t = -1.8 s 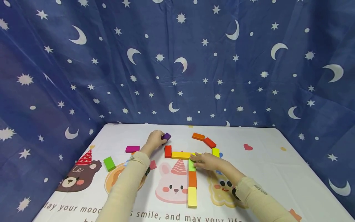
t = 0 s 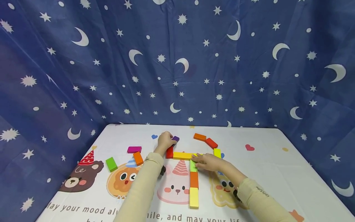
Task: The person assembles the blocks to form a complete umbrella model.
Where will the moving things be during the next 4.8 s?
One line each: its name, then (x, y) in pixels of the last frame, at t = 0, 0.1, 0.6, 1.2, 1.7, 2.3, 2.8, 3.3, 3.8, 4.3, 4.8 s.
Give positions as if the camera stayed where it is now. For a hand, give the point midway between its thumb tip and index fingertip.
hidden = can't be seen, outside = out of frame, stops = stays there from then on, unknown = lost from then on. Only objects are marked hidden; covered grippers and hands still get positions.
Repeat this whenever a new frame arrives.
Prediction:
left hand: (174, 140) (174, 140) (174, 140) (165, 141) (152, 139) (140, 141) (139, 148) (138, 157) (136, 158) (138, 158) (138, 155)

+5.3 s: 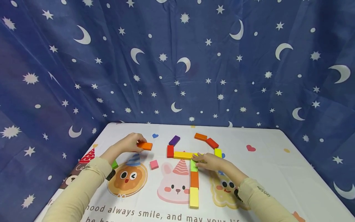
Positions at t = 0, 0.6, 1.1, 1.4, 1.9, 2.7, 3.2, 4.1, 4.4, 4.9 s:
orange block: (145, 146) (156, 141) (165, 139) (172, 137) (180, 133) (185, 132) (187, 134) stops
left hand: (144, 147) (155, 142) (164, 140) (171, 139) (179, 134) (183, 134) (185, 135) (184, 133) (180, 132) (176, 140)

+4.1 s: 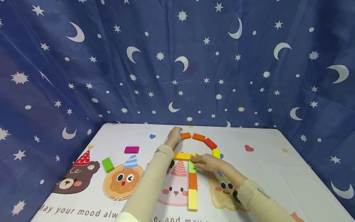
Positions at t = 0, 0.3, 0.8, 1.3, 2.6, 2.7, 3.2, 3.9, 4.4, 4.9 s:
left hand: (182, 133) (177, 133) (174, 141) (175, 141) (169, 146) (168, 148) (169, 150) (170, 144) (182, 139) (185, 141)

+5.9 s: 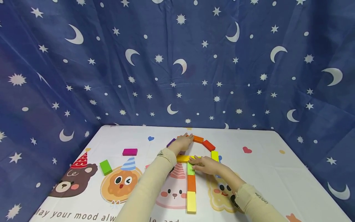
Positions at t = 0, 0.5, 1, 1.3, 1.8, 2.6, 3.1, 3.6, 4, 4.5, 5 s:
left hand: (191, 141) (193, 142) (193, 142) (186, 138) (186, 141) (184, 142) (184, 142) (184, 140) (183, 139) (184, 137) (178, 139)

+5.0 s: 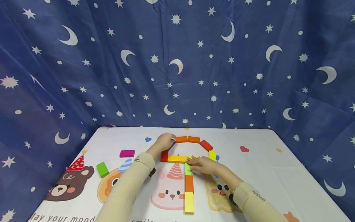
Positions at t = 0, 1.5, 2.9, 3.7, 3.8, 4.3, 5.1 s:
left hand: (175, 140) (180, 163) (179, 163) (179, 163) (179, 162) (180, 162) (167, 162)
right hand: (187, 165) (198, 148) (210, 152) (210, 152) (209, 153) (212, 153) (208, 160)

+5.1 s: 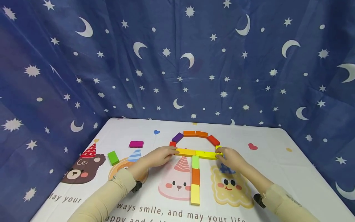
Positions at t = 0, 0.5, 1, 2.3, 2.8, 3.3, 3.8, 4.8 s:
left hand: (175, 155) (155, 152) (141, 153) (133, 149) (138, 143) stops
right hand: (215, 155) (209, 162) (201, 173) (195, 186) stops

